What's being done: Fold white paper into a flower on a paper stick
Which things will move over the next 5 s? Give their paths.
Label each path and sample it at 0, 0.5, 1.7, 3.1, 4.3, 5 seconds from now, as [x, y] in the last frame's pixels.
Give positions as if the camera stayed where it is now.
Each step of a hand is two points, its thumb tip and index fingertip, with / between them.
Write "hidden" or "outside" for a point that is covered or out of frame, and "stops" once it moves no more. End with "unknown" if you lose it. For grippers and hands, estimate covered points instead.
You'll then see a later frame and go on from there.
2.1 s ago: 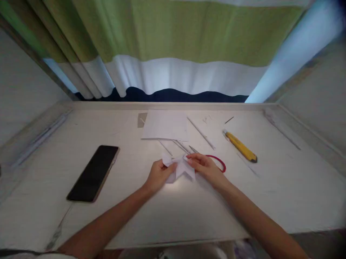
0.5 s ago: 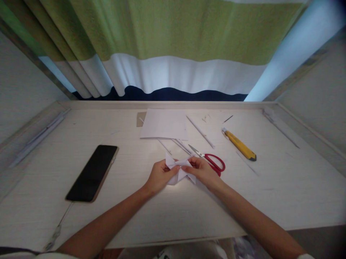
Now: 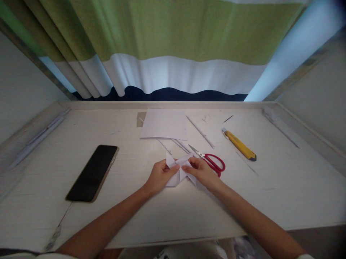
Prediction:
folded white paper flower: [180, 171] [180, 170] [179, 169] [179, 169] [171, 160] [171, 160]
left hand: [180, 167]/[181, 164] [180, 167]/[180, 161] [182, 169]/[181, 167] [180, 169]/[180, 168] [169, 158]/[168, 156] [169, 158]/[169, 157]
right hand: [181, 170]/[182, 167] [182, 168]/[182, 166] [183, 168]/[180, 166] [183, 168]/[182, 167] [190, 167]/[186, 163] [192, 163]/[186, 163]

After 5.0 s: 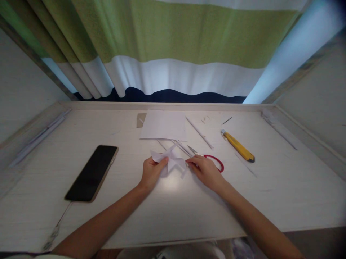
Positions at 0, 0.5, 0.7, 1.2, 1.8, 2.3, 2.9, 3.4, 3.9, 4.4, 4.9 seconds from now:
folded white paper flower: [170, 160] [171, 160] [171, 160] [172, 163] [175, 168] [174, 168] [175, 167] [175, 168] [175, 168] [177, 170] [177, 186]
tiny rolled paper piece: [187, 163] [187, 160] [187, 162] [189, 158] hidden hidden hidden hidden hidden [188, 160] [200, 168]
left hand: [168, 159]/[168, 158] [169, 159]/[168, 159] [169, 159]/[168, 160] [171, 161]/[170, 159] [176, 166]/[177, 163] [176, 166]/[177, 163] [176, 165]/[177, 161] [176, 165]/[176, 160] [174, 163]/[174, 157] [175, 164]/[173, 154] [174, 191]/[169, 174]
right hand: [191, 164]/[185, 164] [190, 161]/[187, 161] [189, 162]/[187, 163] [191, 160]/[190, 159] [185, 172]/[179, 170] [183, 174]/[178, 172] [185, 172]/[180, 171] [185, 171]/[181, 170] [186, 171]/[181, 170] [190, 161]/[192, 160] [199, 172]/[200, 166]

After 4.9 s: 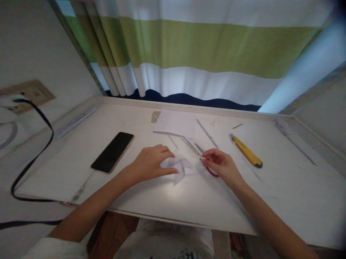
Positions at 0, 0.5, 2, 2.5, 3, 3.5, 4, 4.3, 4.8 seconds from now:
folded white paper flower: [180, 168] [187, 169] [184, 168] stops
tiny rolled paper piece: [203, 158] hidden [186, 174] stops
left hand: [178, 171]/[175, 159] [193, 177]/[184, 167] [180, 174]/[186, 172] stops
right hand: [202, 161]/[203, 157] [195, 161]/[194, 157] [192, 182]/[187, 180] [192, 182]/[187, 180] [189, 181]/[185, 180] [190, 181]/[185, 178] stops

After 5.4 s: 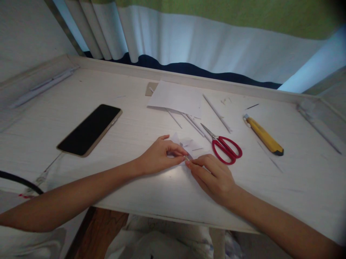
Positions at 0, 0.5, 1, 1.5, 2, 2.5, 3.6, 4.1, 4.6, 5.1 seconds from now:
folded white paper flower: [187, 150] [187, 149] [187, 149] [187, 149] [184, 147] [178, 150] [178, 150] [178, 150] [181, 151] [181, 159]
tiny rolled paper piece: [186, 160] [186, 159] [186, 159] [185, 159] [190, 157] hidden hidden hidden hidden [195, 156]
left hand: [184, 160]/[187, 157] [185, 160]/[187, 158] [184, 160]/[187, 155] [186, 161]/[188, 155] [187, 163]/[188, 154] [174, 134]/[178, 138] [164, 143]/[167, 133] [153, 146]/[165, 138] [166, 149]/[169, 148] [173, 152]/[175, 154]
right hand: [193, 171]/[187, 165] [193, 171]/[186, 163] [193, 169]/[187, 165] [193, 169]/[187, 165] [197, 168]/[193, 166] [206, 159]/[200, 157] [202, 160]/[198, 159] [203, 163]/[198, 162] [202, 164]/[195, 161] [204, 165]/[196, 159]

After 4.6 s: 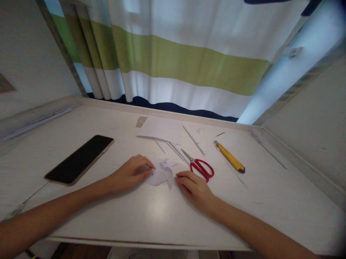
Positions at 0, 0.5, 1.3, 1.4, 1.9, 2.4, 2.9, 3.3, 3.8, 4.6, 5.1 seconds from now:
folded white paper flower: [162, 173] [161, 179] [163, 181] [163, 181] [164, 179] [165, 178] stops
tiny rolled paper piece: hidden [175, 177] [161, 184] [161, 185] [162, 187] [161, 187] [161, 186] [161, 189] [161, 190] [160, 195] [158, 198]
left hand: [150, 172]/[154, 172] [156, 174]/[158, 177] [160, 183]/[163, 181] [159, 183]/[163, 182] [159, 183]/[163, 182] [159, 188]/[164, 183] [159, 188]/[164, 182] [159, 188]/[163, 185] [160, 187]/[164, 186] [160, 187]/[164, 187] [160, 187]/[164, 189]
right hand: [181, 185]/[175, 182] [182, 185]/[174, 180] [167, 199]/[158, 195] [166, 199]/[158, 196] [165, 200]/[158, 197] [164, 199]/[159, 197] [164, 199]/[159, 198] stops

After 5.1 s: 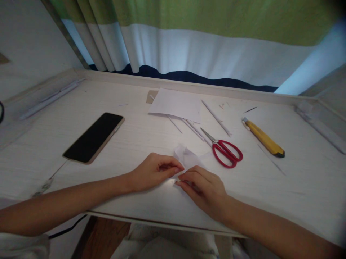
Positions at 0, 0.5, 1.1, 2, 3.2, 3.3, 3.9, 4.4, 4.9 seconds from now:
folded white paper flower: [186, 160] [186, 158] [185, 160] [184, 160] [182, 155] [182, 157] [177, 167] [176, 169] [178, 163]
tiny rolled paper piece: [177, 180] [177, 180] [204, 148] [201, 146] [201, 146] [201, 146] hidden hidden hidden
white paper sheet: [176, 104] [176, 104] [176, 104] [176, 104] [176, 104] [176, 104] [171, 102] [169, 101] [161, 105]
yellow utility knife: [263, 137] [263, 137] [263, 137] [260, 122] [253, 133] stops
left hand: [179, 171]/[184, 173] [179, 171]/[183, 171] [178, 165]/[180, 167] [177, 169]/[179, 171] [177, 168]/[182, 170] [177, 172]/[183, 173] [171, 166]/[178, 162] [171, 164]/[169, 160] [173, 164]/[170, 162]
right hand: [183, 186]/[180, 181] [183, 186]/[178, 179] [216, 155]/[210, 147] [248, 120]/[252, 121] [225, 121]/[223, 117] [202, 125]/[199, 124] [187, 116]/[182, 116] [184, 118]/[183, 119] [191, 171]/[180, 162]

